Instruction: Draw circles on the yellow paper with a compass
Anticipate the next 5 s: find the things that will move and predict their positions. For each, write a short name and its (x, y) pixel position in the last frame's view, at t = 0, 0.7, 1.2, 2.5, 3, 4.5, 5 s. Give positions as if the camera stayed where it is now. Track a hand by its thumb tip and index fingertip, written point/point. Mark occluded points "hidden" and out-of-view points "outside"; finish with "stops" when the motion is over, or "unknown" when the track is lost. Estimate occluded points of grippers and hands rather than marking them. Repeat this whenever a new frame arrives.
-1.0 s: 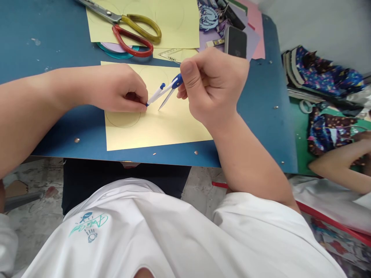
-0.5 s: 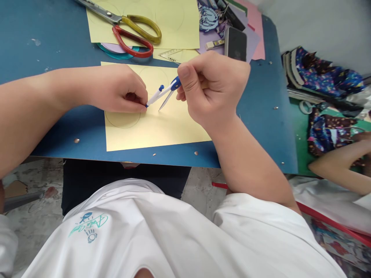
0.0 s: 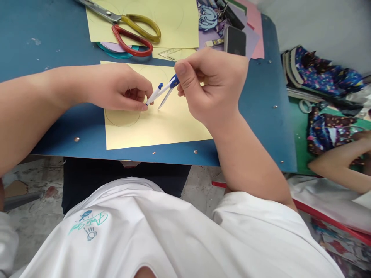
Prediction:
blue and white drawing compass: (165, 89) (154, 96) (153, 86) (164, 118) (158, 88) (153, 89) (155, 90)
left hand: (143, 108)/(135, 108) (135, 100)/(138, 99) (126, 83)/(130, 87) (127, 83)/(130, 87) (127, 84)/(130, 87) (133, 89)/(136, 90) (142, 99)/(137, 103)
right hand: (178, 61)/(176, 86) (167, 72)/(162, 84) (165, 61)/(173, 66) (168, 96)/(175, 122) (165, 38)/(169, 75) (149, 60)/(159, 84) (148, 62)/(160, 84)

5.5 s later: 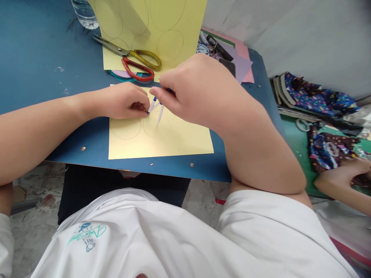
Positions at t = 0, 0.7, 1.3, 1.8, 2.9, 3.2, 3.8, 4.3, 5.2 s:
right hand: (153, 90)/(162, 101) (148, 91)/(174, 97) (151, 88)/(176, 97) (152, 91)/(173, 102) (151, 87)/(180, 98) (158, 85)/(181, 95) (150, 92)/(180, 98) (169, 89)/(192, 96) (173, 91)/(184, 99)

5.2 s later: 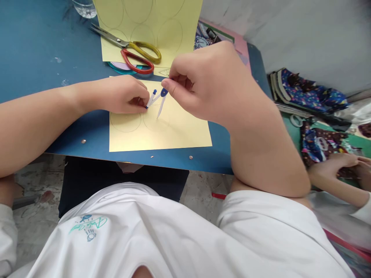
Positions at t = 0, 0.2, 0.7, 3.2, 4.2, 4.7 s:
blue and white drawing compass: (158, 99) (158, 99) (160, 98) (176, 107) hidden hidden
left hand: (148, 114)/(138, 113) (146, 113)/(138, 112) (151, 111)/(141, 114) (143, 109)/(143, 113) stops
right hand: (173, 83)/(184, 91) (171, 83)/(180, 94) (175, 83)/(181, 90) (218, 93)/(208, 103) unknown

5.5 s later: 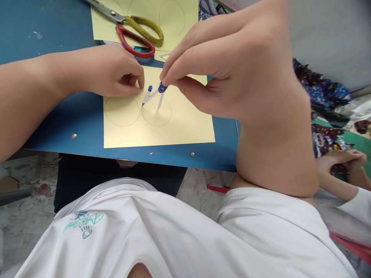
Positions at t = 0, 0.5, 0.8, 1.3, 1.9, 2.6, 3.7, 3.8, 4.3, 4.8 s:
blue and white drawing compass: (156, 94) (168, 88) (165, 95) (160, 108) (162, 88) hidden (206, 61) (209, 57) (199, 61) (200, 63)
left hand: (138, 89)/(135, 93) (139, 90)/(136, 93) (137, 90)/(135, 93) (136, 90)/(134, 93) (135, 90)/(133, 93) (136, 90)/(134, 93) (150, 94)/(136, 92) (148, 94)/(136, 92) (137, 91)/(135, 93) (136, 91)/(134, 92)
right hand: (186, 70)/(165, 95) (207, 60)/(182, 81) unknown

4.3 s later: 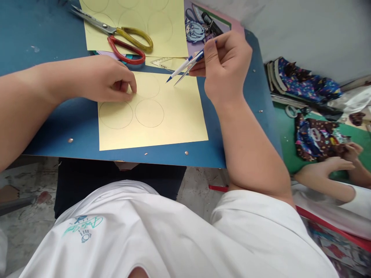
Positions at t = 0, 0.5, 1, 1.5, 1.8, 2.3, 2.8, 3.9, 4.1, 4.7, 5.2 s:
blue and white drawing compass: (187, 66) (188, 67) (188, 68) (182, 71) (178, 71) (176, 60) (191, 65) (176, 65) (175, 68) (188, 85) (192, 71)
left hand: (131, 96)/(129, 98) (129, 96)/(129, 97) (131, 95)/(129, 97) (128, 94)/(127, 97) (130, 95)/(128, 96) (128, 96)/(129, 96) (129, 95)/(129, 97) (130, 97)/(130, 97) (130, 96)/(131, 97) (146, 103)/(130, 96) (142, 99)/(130, 96)
right hand: (215, 42)/(204, 54) (214, 43)/(204, 55) (215, 43)/(204, 56) (199, 49)/(196, 51) (189, 45)/(187, 54) (188, 36)/(195, 43) (213, 47)/(220, 55) (186, 25)/(191, 44) (191, 34)/(200, 49) (202, 76)/(231, 79) (198, 56)/(208, 57)

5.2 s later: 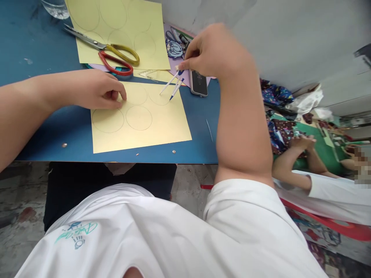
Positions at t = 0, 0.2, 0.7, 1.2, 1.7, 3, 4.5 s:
blue and white drawing compass: (174, 83) (170, 77) (161, 83) (171, 90) (183, 82) (178, 97) (178, 96)
left hand: (132, 107)/(121, 103) (123, 104)/(120, 104) (135, 108)/(122, 105) (133, 108)/(121, 103) (134, 111)/(121, 103) unknown
right hand: (178, 70)/(186, 72) (171, 65)/(172, 64) (169, 82)/(164, 79) (175, 84)/(178, 82) (193, 68)/(195, 66) (190, 87)/(185, 88) (184, 85)/(187, 85)

